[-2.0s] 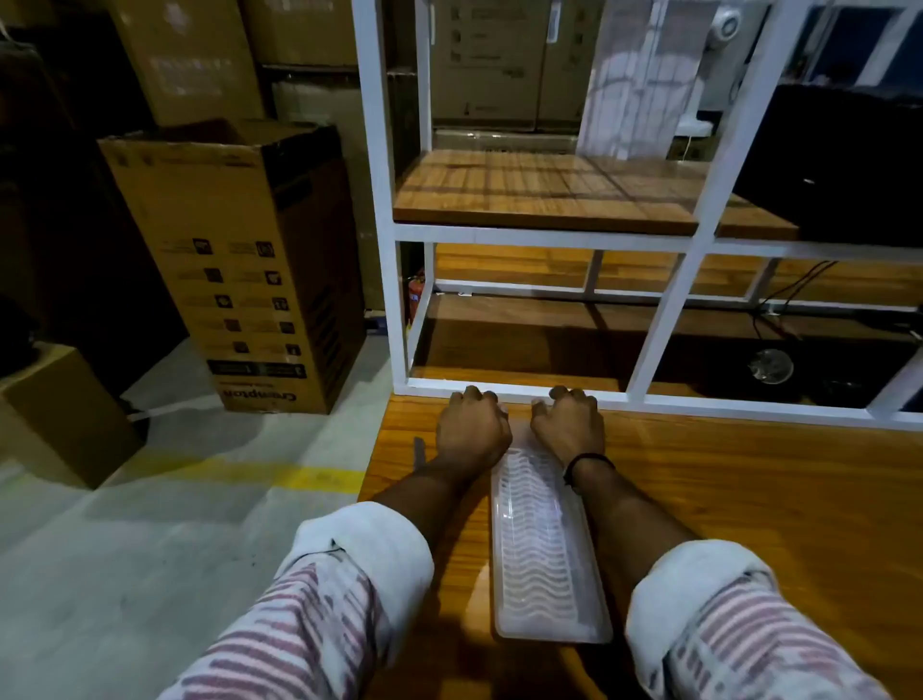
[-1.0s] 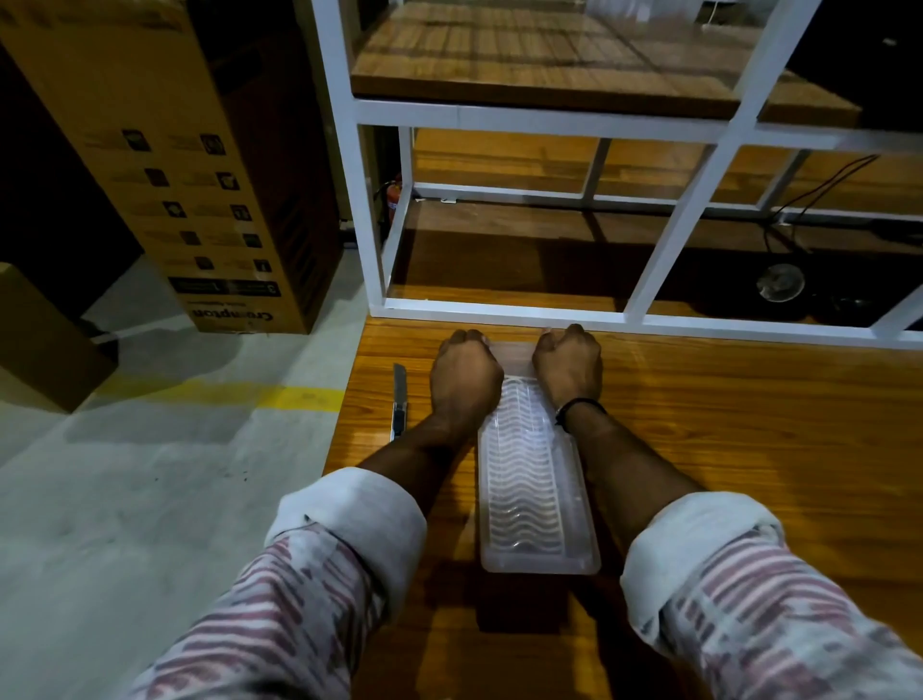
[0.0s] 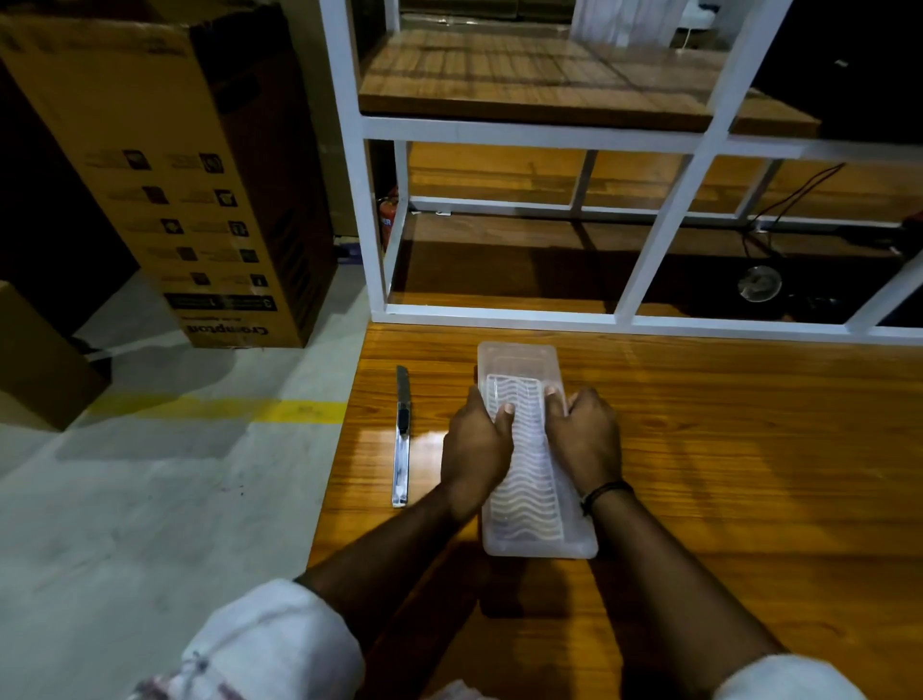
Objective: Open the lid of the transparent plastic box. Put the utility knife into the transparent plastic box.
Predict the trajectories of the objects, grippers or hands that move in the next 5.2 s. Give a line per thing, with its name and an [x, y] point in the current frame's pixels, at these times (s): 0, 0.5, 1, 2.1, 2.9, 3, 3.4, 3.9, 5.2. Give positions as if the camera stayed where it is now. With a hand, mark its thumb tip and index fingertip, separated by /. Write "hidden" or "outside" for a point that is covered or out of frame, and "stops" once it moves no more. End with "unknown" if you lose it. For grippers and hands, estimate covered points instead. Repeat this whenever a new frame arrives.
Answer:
transparent plastic lid: [529, 445] [528, 441] [515, 438] [519, 438] [613, 451] [625, 454] [611, 458] [610, 456] [618, 452]
metal utility knife: [402, 437] [402, 437] [402, 437] [402, 437] [402, 437] [402, 437] [373, 434] [381, 422] [532, 406]
left hand: [508, 401]/[492, 390] [503, 397]/[489, 379] [473, 375]/[501, 394] [462, 369]/[496, 398] [440, 405]/[442, 427] [423, 417]/[413, 421] [422, 439]/[387, 435] [402, 442]/[392, 443] [530, 512]/[513, 412]
right hand: [552, 385]/[565, 409] [547, 382]/[561, 405] [456, 447]/[534, 400] [448, 433]/[496, 423] [648, 437]/[652, 403] [652, 451]/[651, 420] [619, 448]/[634, 425] [605, 454]/[606, 428] [519, 364]/[510, 388]

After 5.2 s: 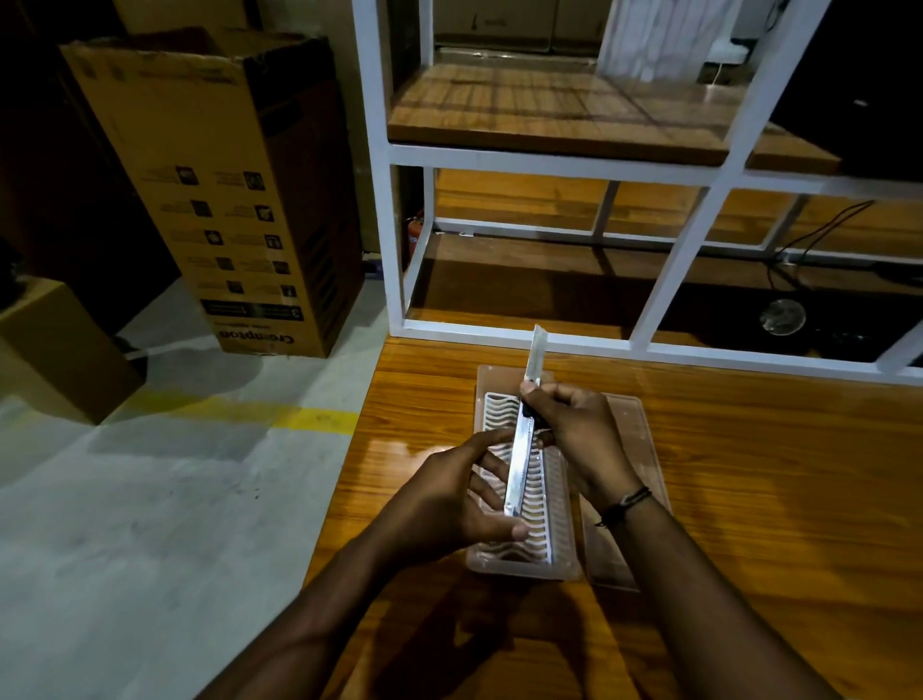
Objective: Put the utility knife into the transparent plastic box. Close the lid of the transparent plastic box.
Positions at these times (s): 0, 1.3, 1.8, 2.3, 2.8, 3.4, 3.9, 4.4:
transparent plastic lid: [632, 476] [632, 476] [632, 476] [632, 476] [632, 476] [619, 482] [604, 452] [526, 450]
metal utility knife: [525, 423] [518, 423] [492, 433] [495, 437] [482, 443] [477, 463] stops
left hand: [527, 532]/[517, 431] [519, 510]/[513, 419] [484, 463]/[474, 426] [477, 465]/[479, 444] [478, 464]/[479, 442] [479, 465]/[467, 462] [481, 469]/[472, 445] [479, 467]/[473, 421]
right hand: [525, 384]/[516, 407] [504, 452]/[497, 412] [505, 470]/[505, 418] [494, 484]/[500, 453] [485, 471]/[500, 429] [603, 501]/[664, 488] [593, 434]/[585, 423] [477, 462]/[520, 408]

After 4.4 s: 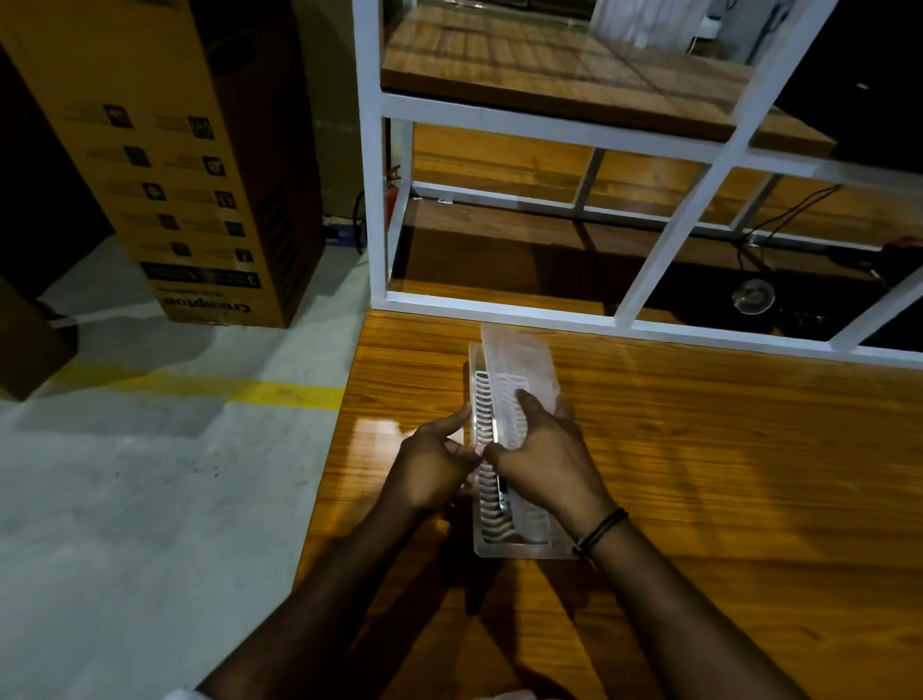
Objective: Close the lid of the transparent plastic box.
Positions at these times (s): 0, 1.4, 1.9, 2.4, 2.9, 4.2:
left hand: [479, 447]/[470, 400] [495, 512]/[483, 490] [495, 502]/[478, 488] [477, 417]/[469, 368] [491, 396]/[486, 352] [483, 381]/[488, 346]
right hand: [480, 442]/[519, 387] [551, 488]/[566, 533] [548, 489]/[566, 520] [550, 409]/[550, 391] [527, 395]/[536, 349] [534, 391]/[537, 361]

